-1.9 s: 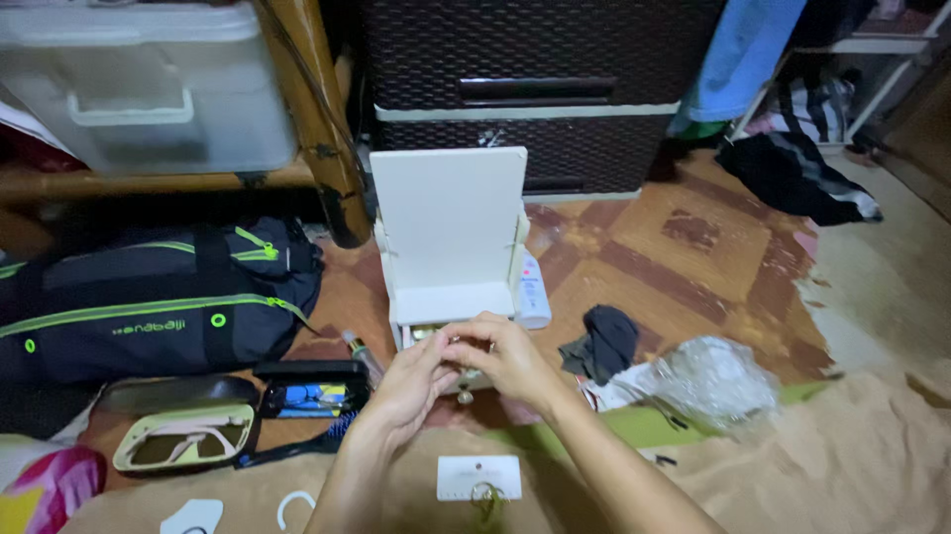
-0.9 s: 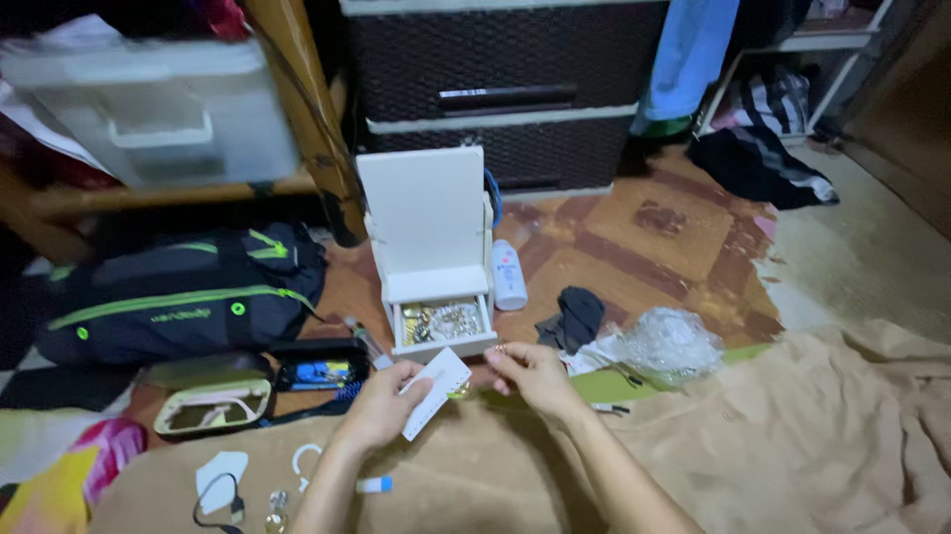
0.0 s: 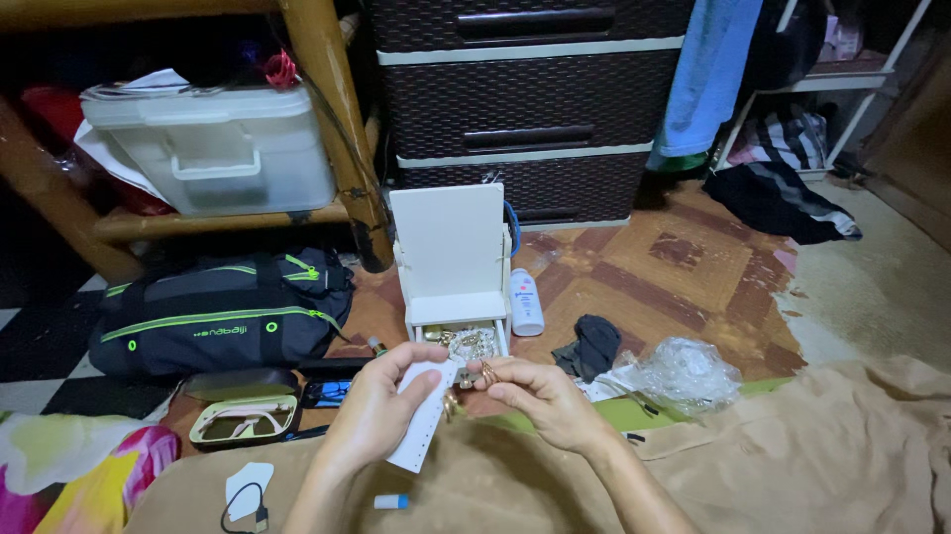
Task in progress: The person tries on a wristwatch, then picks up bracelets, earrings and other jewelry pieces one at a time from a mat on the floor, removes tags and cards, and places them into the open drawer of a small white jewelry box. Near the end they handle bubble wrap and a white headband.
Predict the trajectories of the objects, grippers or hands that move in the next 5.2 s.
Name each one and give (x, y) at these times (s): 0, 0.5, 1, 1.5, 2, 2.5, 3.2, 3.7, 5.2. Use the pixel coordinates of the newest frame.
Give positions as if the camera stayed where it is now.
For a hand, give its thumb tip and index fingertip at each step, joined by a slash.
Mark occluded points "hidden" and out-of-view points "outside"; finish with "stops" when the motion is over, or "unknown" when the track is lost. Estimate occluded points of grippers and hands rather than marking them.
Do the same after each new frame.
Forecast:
white earring card with hoop earrings: (423, 415) (429, 415) (437, 420) (424, 423) (432, 420) (459, 363) (441, 394) (438, 407) (482, 430)
small gold hoop earring: (483, 377) (465, 390) (477, 391) (481, 379) (469, 382) (465, 366) (453, 366) hidden (480, 376)
left hand: (436, 376)/(443, 361) (439, 384)/(448, 369) (464, 387)/(468, 384) (436, 381)/(446, 372) (444, 380)/(452, 369) (453, 394)/(458, 378) (428, 382)/(437, 372) (445, 393)/(455, 383) (458, 385)/(466, 377)
right hand: (493, 390)/(478, 386) (480, 405)/(464, 402) (491, 396)/(477, 404) (496, 391)/(481, 390) (483, 392)/(473, 391) (484, 377)/(478, 362) (496, 395)/(474, 387) (483, 404)/(469, 398) (496, 388)/(485, 386)

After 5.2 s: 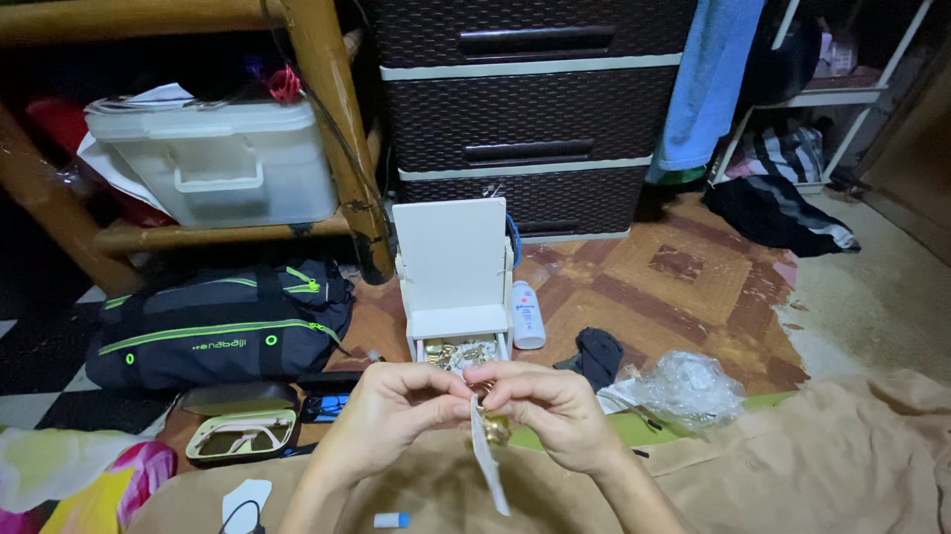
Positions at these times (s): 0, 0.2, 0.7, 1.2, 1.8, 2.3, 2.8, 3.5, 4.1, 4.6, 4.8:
white earring card with hoop earrings: (487, 449) (491, 436) (454, 413) (474, 382) (443, 404) (446, 412) (441, 419) (429, 434) (430, 392) (443, 382) (437, 390)
small gold hoop earring: hidden hidden hidden outside outside (335, 520) (350, 528) (361, 495) (407, 459) (467, 411) (467, 412)
left hand: (463, 403)/(471, 394) (476, 399)/(476, 384) (448, 427)/(454, 417) (387, 411)/(391, 406) (310, 491)/(306, 496) (321, 531)/(321, 520) outside/(351, 519) (360, 487)/(362, 485) (431, 397)/(424, 399) (460, 418)/(456, 397) (462, 424)/(457, 414)
right hand: (501, 405)/(490, 404) (500, 394)/(486, 391) (511, 381)/(499, 366) (504, 387)/(499, 388) (469, 393)/(471, 398) (475, 400)/(475, 403) (478, 416)/(465, 416) (468, 424)/(454, 420) (452, 430)/(451, 402) (483, 403)/(478, 391) (481, 399)/(478, 393)

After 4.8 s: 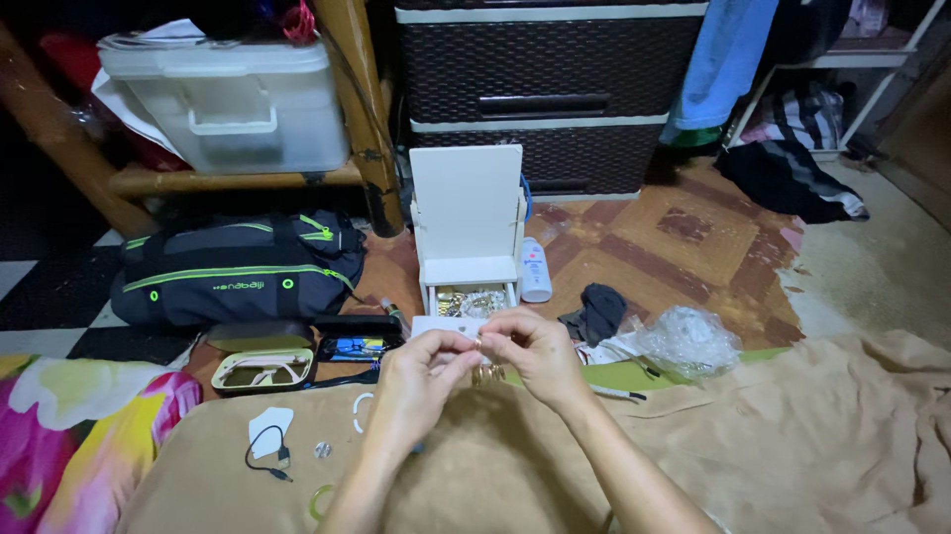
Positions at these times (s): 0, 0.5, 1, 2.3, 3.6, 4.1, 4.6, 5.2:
white earring card with hoop earrings: (449, 328) (453, 344) (461, 372) (430, 338) (405, 408) (401, 414) (437, 424) (405, 376)
small gold hoop earring: (480, 341) (480, 338) (490, 345) (471, 350) (442, 379) (436, 376) (445, 379) hidden
left hand: (472, 359)/(468, 350) (474, 354)/(470, 327) (460, 347)/(460, 343) (441, 365)/(440, 355) (431, 377)/(425, 366) (428, 383)/(426, 366) (438, 380)/(439, 366) (427, 344)/(440, 314)
right hand: (490, 338)/(487, 333) (493, 344)/(480, 345) (510, 339)/(493, 347) (497, 353)/(484, 355) (475, 395)/(461, 377) (468, 396)/(453, 377) (469, 383)/(458, 369) (477, 361)/(472, 354)

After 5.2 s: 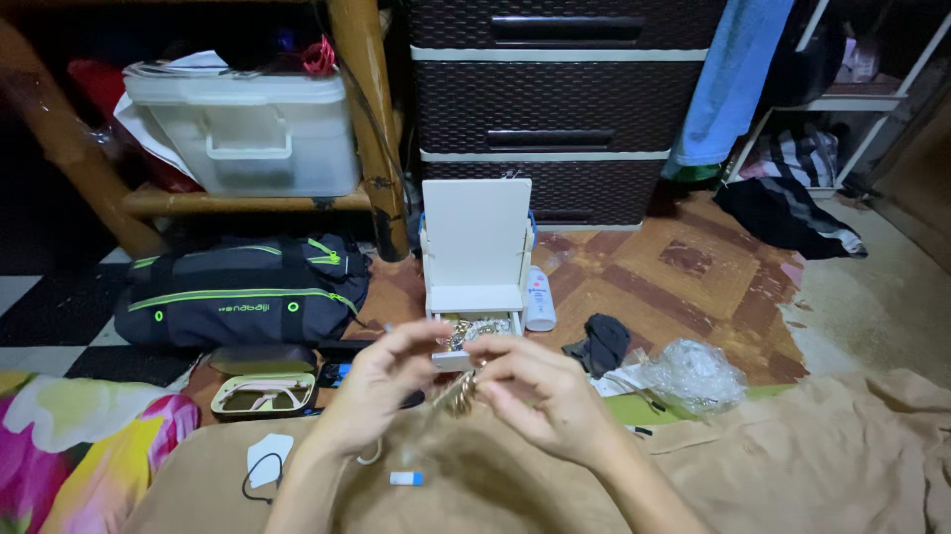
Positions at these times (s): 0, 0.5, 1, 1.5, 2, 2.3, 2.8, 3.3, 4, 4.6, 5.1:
white earring card with hoop earrings: (443, 405) (431, 367) (416, 347) (417, 398) (420, 437) (420, 437) (420, 437) (420, 437) (426, 414) (462, 374) (465, 327)
left hand: (439, 372)/(452, 342) (430, 363)/(433, 353) (349, 399)/(353, 389) (360, 485)/(349, 476) (348, 445)/(359, 448) (335, 441)/(349, 443) (437, 426)/(440, 418) (372, 424)/(374, 409) (423, 412)/(428, 416) (425, 380)/(432, 383) (445, 379)/(454, 375)
right hand: (490, 390)/(485, 383) (467, 378)/(472, 325) (466, 353)/(467, 349) (465, 393)/(465, 391) (398, 459)/(400, 455) (386, 483)/(387, 476) (454, 400)/(444, 406) (477, 327)/(467, 323) (467, 428)/(456, 418) (496, 373)/(486, 370) (498, 337)/(490, 325)

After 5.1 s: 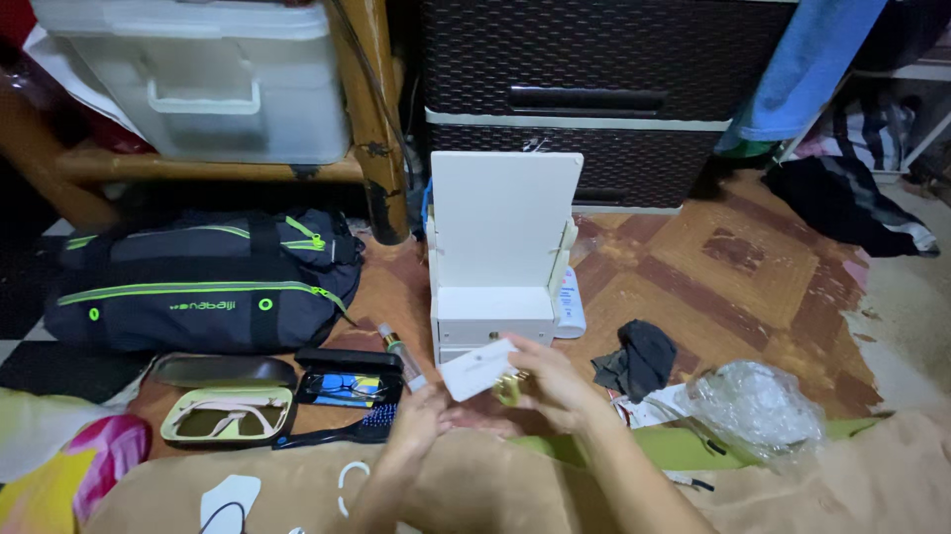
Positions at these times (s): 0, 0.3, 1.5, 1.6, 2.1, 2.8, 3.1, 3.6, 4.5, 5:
white earring card with hoop earrings: (481, 369) (544, 352) (562, 338) (560, 335) (543, 332) (553, 327) (556, 324) (536, 346) (462, 349) (476, 344)
white jewelry box drawer with watches and jewelry: (495, 332) (475, 336) (475, 336) (475, 336) (475, 336) (481, 336) (479, 344) (488, 370) (475, 373) (478, 371)
white jewelry box drawer with purple items: hidden (464, 363) (482, 384) (482, 384) (491, 382) (490, 367) stops
left hand: (443, 394)/(452, 387) (471, 370)/(476, 374) (440, 394)/(436, 393) (439, 391)/(437, 379) (473, 421)/(461, 402) (495, 356)/(485, 358) (482, 356)/(488, 365) (492, 411)/(493, 421) stops
right hand: (512, 355)/(501, 337) (572, 352)/(560, 341) (596, 346)/(590, 345) (593, 346)/(588, 346) (577, 350)/(573, 349) (588, 347)/(586, 346) (594, 342)/(589, 342) (580, 345)/(570, 352) (483, 378)/(479, 355) (507, 348)/(509, 346)

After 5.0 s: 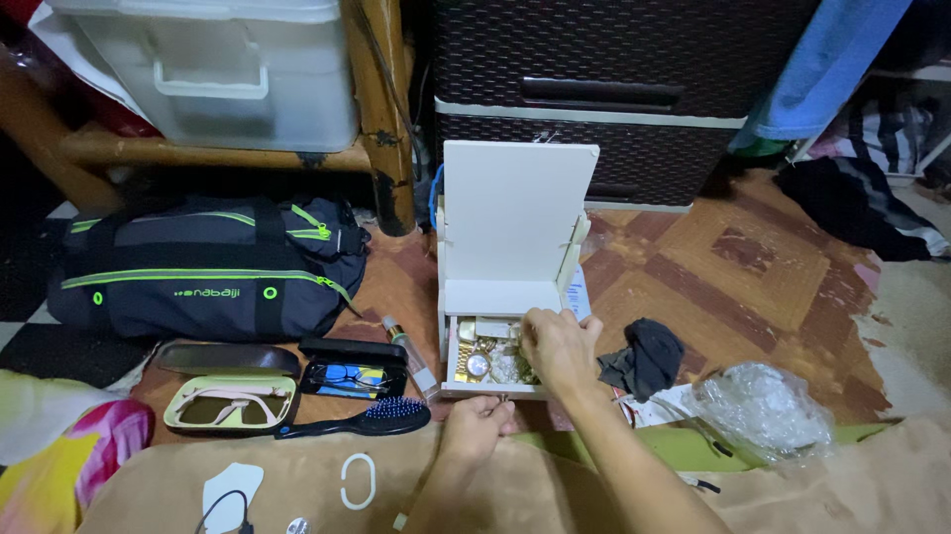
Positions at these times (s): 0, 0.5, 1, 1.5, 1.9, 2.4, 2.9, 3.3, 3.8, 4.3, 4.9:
white jewelry box drawer with watches and jewelry: (495, 360) (500, 362) (502, 363) (508, 344) stops
white plastic C-shaped ring: (357, 481) (357, 481) (357, 481) (357, 481) (357, 481) (357, 481) (433, 457) (491, 495) (483, 499) (472, 524) (472, 524)
yellow-green hoop earring: hidden hidden hidden hidden hidden outside outside outside (405, 497) (472, 392) (476, 391)
left hand: (508, 406)/(509, 409) (505, 404)/(502, 400) (431, 401)/(430, 387) (317, 412)/(320, 397) (274, 430)/(283, 415) (345, 488)/(345, 481) outside outside (425, 485)/(415, 473) (454, 390)/(456, 386) (459, 397)/(459, 386)
right hand: (527, 338)/(529, 336) (536, 379)/(542, 354) (524, 402)/(523, 386) (518, 372)/(517, 363) (499, 359)/(502, 356) (406, 442)/(401, 436) (443, 449)/(435, 457) (489, 475)/(487, 490) (486, 484)/(480, 470) (518, 359)/(510, 348) (514, 387)/(505, 371)

